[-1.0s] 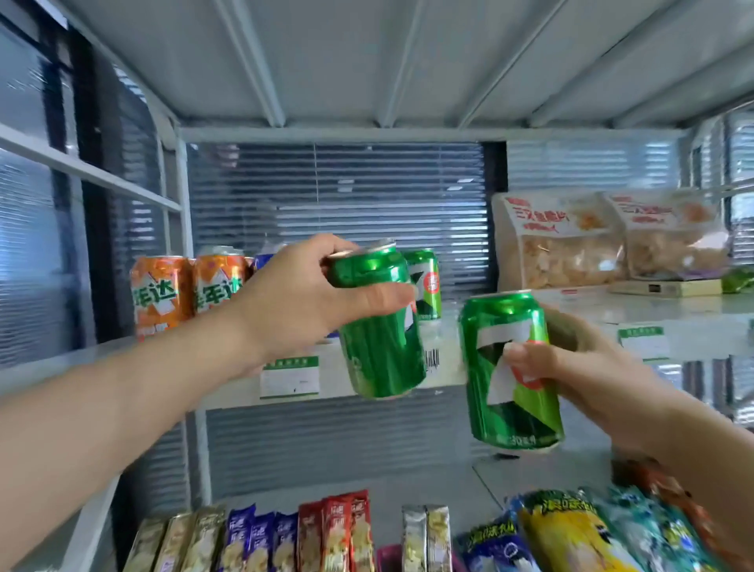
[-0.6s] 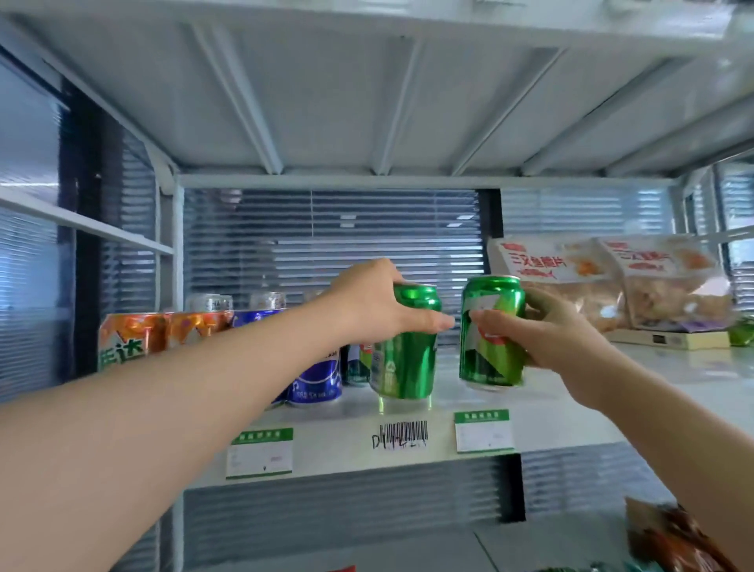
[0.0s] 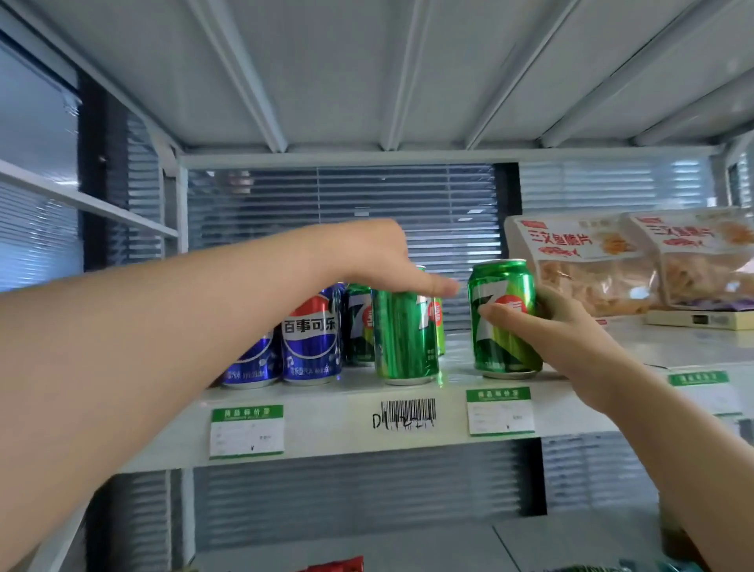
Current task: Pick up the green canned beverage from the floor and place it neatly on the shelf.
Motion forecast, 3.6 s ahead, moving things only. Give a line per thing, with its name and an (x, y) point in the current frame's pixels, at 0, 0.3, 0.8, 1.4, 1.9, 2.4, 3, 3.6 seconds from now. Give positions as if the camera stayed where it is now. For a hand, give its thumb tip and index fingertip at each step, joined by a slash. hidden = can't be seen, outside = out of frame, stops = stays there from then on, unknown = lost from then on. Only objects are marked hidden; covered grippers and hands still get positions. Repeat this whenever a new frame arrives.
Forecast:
green 7up can: (406, 329) (408, 327) (401, 330) (376, 329) (374, 329) stops
green 7up can: (504, 318) (506, 320) (507, 321) (504, 321) (469, 324) (445, 322) (435, 323) (432, 322)
left hand: (459, 286)/(398, 283) (419, 287)/(417, 272) (439, 294)/(408, 282) (391, 298)/(382, 279) (393, 296)/(384, 278) (390, 296)/(383, 277) (388, 296)/(379, 278) (395, 288)/(379, 274)
right hand: (481, 308)/(485, 297) (488, 312)/(485, 298) (490, 313)/(485, 299) (485, 323)/(484, 301) (455, 320)/(465, 333) (434, 321)/(445, 332) (427, 313)/(440, 335) (458, 280)/(457, 305)

